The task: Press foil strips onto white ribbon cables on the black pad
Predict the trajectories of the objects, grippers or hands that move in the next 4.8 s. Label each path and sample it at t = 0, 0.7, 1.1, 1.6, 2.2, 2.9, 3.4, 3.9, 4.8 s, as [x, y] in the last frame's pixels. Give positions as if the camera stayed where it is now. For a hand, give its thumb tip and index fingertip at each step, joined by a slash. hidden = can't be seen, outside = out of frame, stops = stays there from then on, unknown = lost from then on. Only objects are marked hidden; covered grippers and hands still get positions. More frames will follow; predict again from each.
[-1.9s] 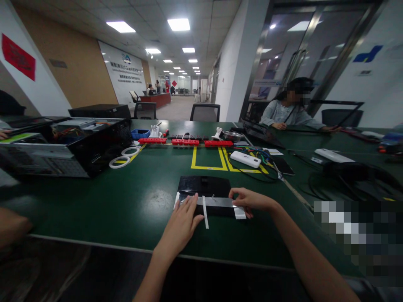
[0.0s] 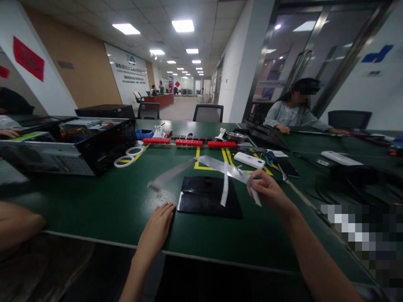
white ribbon cable with silver foil: [220, 166] [207, 202] [208, 205] [208, 202] [209, 201] [209, 201] [208, 201] [208, 192] [243, 161]
left hand: [171, 214]/[177, 207] [173, 218]/[177, 207] [194, 251]/[190, 223] [208, 248]/[217, 242] [218, 227]/[211, 203] [217, 226]/[211, 203] [176, 211]/[180, 203] [175, 216]/[179, 207] [175, 217]/[180, 207]
right hand: [251, 183]/[250, 179] [234, 203]/[233, 200] [235, 203]/[232, 201] [233, 202]/[233, 200] [233, 202]/[233, 200] [233, 203]/[233, 200] [234, 203]/[232, 200] [237, 194]/[236, 191] unknown

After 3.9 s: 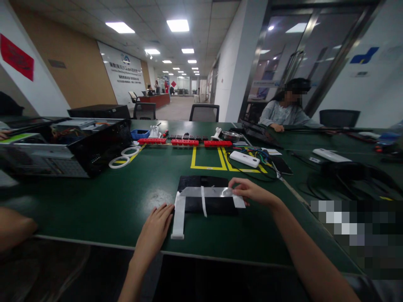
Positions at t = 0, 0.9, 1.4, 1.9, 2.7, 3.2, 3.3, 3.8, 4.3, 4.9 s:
white ribbon cable with silver foil: [203, 191] [237, 160] [257, 142] [231, 183] [202, 200] [204, 200] [204, 200] [204, 200] [203, 200] [201, 194]
left hand: [171, 216]/[175, 206] [171, 216]/[176, 206] [171, 215]/[176, 206] [171, 216]/[175, 207] [192, 217]/[195, 204] [213, 224]/[206, 203] [212, 225]/[206, 203] [209, 221]/[207, 204] [169, 207]/[171, 198] [164, 216]/[165, 206]

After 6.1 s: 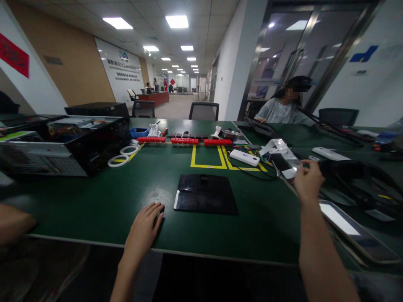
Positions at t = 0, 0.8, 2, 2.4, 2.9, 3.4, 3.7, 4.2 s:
white ribbon cable with silver foil: hidden [237, 157] [206, 198] [206, 199] [207, 199] [205, 199] [205, 199] [204, 196]
left hand: [163, 214]/[165, 205] [163, 214]/[165, 205] [205, 218]/[206, 204] [212, 223]/[210, 202] [210, 222]/[210, 203] [183, 209]/[183, 192] [162, 214]/[164, 204] [163, 214]/[165, 204]

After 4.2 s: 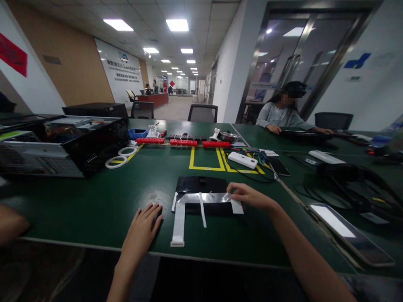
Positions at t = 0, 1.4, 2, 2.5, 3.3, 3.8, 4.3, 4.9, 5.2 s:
white ribbon cable with silver foil: [202, 198] [269, 146] [205, 197] [202, 201] [203, 201] [202, 201] [202, 201] [211, 167] [259, 141]
left hand: [161, 217]/[162, 207] [161, 217]/[163, 206] [159, 216]/[163, 206] [159, 214]/[163, 205] [210, 225]/[205, 205] [208, 219]/[205, 203] [155, 216]/[156, 206] stops
right hand: [230, 197]/[230, 194] [278, 165]/[279, 161] [236, 195]/[234, 191] [228, 203]/[228, 199] [228, 202]/[228, 199] [226, 201]/[227, 200] [227, 201]/[227, 199] [240, 177]/[241, 175] [275, 163]/[280, 162]

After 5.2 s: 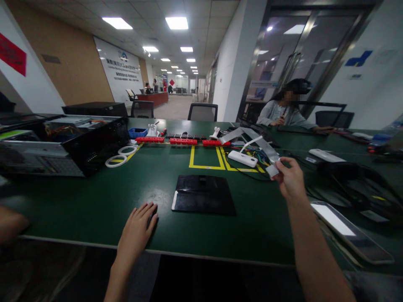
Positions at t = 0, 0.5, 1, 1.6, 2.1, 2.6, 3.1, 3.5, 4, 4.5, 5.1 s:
white ribbon cable with silver foil: [258, 139] [274, 164] [258, 151] [215, 176] [202, 200] [205, 200] [204, 200] [204, 200] [202, 200] [206, 175] [268, 161]
right hand: [274, 162]/[279, 161] [285, 171]/[289, 170] [271, 162]/[273, 159] [243, 178]/[242, 176] [226, 199]/[227, 197] [226, 199]/[227, 198] [226, 200]/[227, 199] [226, 200]/[227, 199] [226, 200]/[227, 199] [236, 179]/[236, 178] [277, 171]/[280, 169]

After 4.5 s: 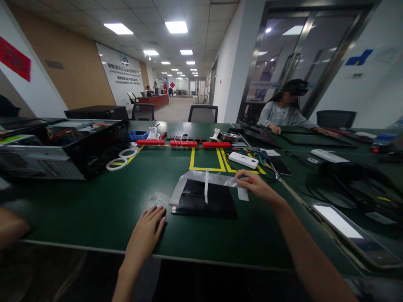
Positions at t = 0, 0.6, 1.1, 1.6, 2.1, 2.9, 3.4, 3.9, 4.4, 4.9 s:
white ribbon cable with silver foil: [207, 177] [269, 163] [267, 152] [245, 145] [213, 196] [201, 199] stops
right hand: [236, 181]/[237, 180] [278, 172]/[281, 171] [281, 170]/[281, 166] [269, 165]/[271, 162] [245, 192]/[244, 190] [225, 199]/[226, 197] stops

